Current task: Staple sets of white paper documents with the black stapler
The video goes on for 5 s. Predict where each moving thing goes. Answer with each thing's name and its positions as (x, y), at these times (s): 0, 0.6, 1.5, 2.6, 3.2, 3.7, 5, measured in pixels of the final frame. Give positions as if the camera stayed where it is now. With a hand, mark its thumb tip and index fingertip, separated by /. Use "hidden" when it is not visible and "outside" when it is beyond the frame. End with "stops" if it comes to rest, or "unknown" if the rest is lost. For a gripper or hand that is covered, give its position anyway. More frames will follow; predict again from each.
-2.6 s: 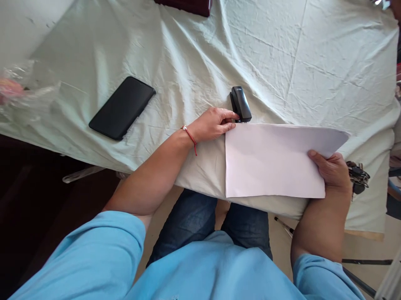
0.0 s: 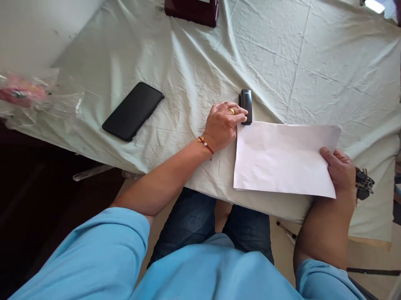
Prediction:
stack of white paper sheets: (286, 158) (282, 166) (285, 132) (295, 121) (298, 119) stops
black stapler: (246, 107) (246, 106) hidden (243, 97) stops
left hand: (235, 123)/(247, 124) (238, 104)/(241, 105) (251, 122)/(230, 124) (243, 129)/(228, 128) (245, 134)/(233, 130) (247, 126)/(226, 128) unknown
right hand: (314, 150)/(317, 147) (318, 149)/(319, 149) (322, 141)/(323, 142) (333, 137)/(329, 142) (335, 137)/(332, 138) (338, 138)/(332, 141) (336, 138)/(333, 143)

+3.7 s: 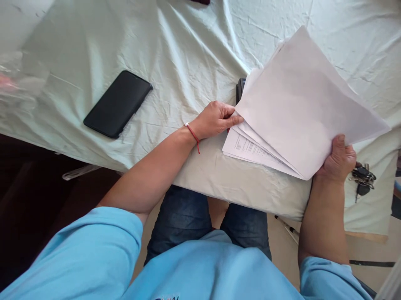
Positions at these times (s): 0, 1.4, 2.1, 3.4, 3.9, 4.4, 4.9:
stack of white paper sheets: (303, 110) (300, 112) (328, 104) (297, 119) (280, 134) (271, 155) (276, 157)
black stapler: (241, 88) (241, 88) hidden hidden hidden (245, 97) (244, 99)
right hand: (342, 133)/(334, 136) (339, 133)/(336, 138) (362, 150)/(354, 146) (308, 145)/(321, 142) (314, 141)/(313, 142) (312, 144)/(308, 147) (316, 141)/(311, 143)

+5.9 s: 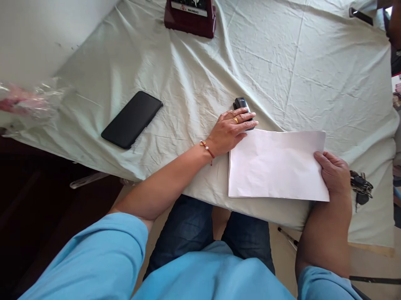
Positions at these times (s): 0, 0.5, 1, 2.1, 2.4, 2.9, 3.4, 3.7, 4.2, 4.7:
stack of white paper sheets: (278, 164) (279, 161) (278, 162) (276, 142) (281, 140) (282, 137) (287, 130) (289, 128) (297, 121) (301, 119)
black stapler: (243, 112) (240, 110) (240, 113) hidden hidden hidden (236, 105) stops
left hand: (242, 131)/(256, 125) (231, 128)/(248, 119) (228, 130)/(248, 125) (245, 117)/(223, 123) (248, 129)/(227, 130) (249, 127)/(227, 130) (246, 134)/(226, 132) (246, 128)/(220, 131) (248, 130)/(226, 135) (244, 134)/(228, 136)
right hand: (310, 152)/(312, 156) (312, 152)/(316, 155) (311, 151)/(315, 155) (316, 148)/(314, 149) (315, 147)/(317, 149) (318, 145)/(317, 148) (325, 144)/(321, 150) (327, 144)/(323, 149) (331, 144)/(328, 146) (335, 144)/(331, 146)

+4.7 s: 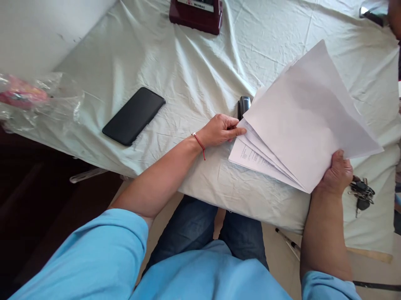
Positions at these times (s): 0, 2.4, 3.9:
stack of white paper sheets: (306, 122) (295, 126) (300, 124)
left hand: (247, 135)/(230, 136) (254, 132)/(241, 135) (248, 127)/(238, 131)
right hand: (339, 148)/(335, 150) (330, 158)/(342, 156) (299, 161)/(316, 151)

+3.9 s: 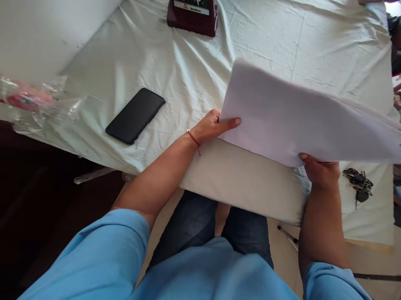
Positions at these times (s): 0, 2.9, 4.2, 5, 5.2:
stack of white paper sheets: (296, 119) (293, 118) (295, 119) (283, 145) (279, 155)
left hand: (245, 122)/(236, 128) (248, 125)/(225, 132) unknown
right hand: (297, 156)/(314, 146) (327, 145)/(325, 155) (326, 143)/(327, 153) (311, 150)/(318, 154) (306, 154)/(309, 157)

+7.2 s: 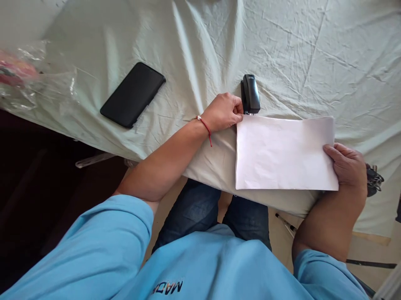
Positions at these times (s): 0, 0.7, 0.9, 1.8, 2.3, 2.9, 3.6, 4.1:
stack of white paper sheets: (286, 152) (288, 151) (288, 149) (283, 161) (296, 130) (297, 122) (308, 106) (317, 103)
black stapler: (251, 93) (253, 93) (252, 93) (253, 94) (251, 78) stops
left hand: (236, 117)/(240, 118) (253, 114)/(260, 99) (252, 111)/(260, 100) (251, 102)/(253, 90) (256, 110)/(237, 111) (257, 113)/(235, 114) (255, 113)/(233, 116) (247, 120)/(235, 119)
right hand: (320, 148)/(322, 151) (324, 146)/(326, 148) (325, 146)/(327, 147) (322, 145)/(324, 147) (336, 137)/(336, 142) (338, 133)/(332, 140) (355, 130)/(343, 157) unknown

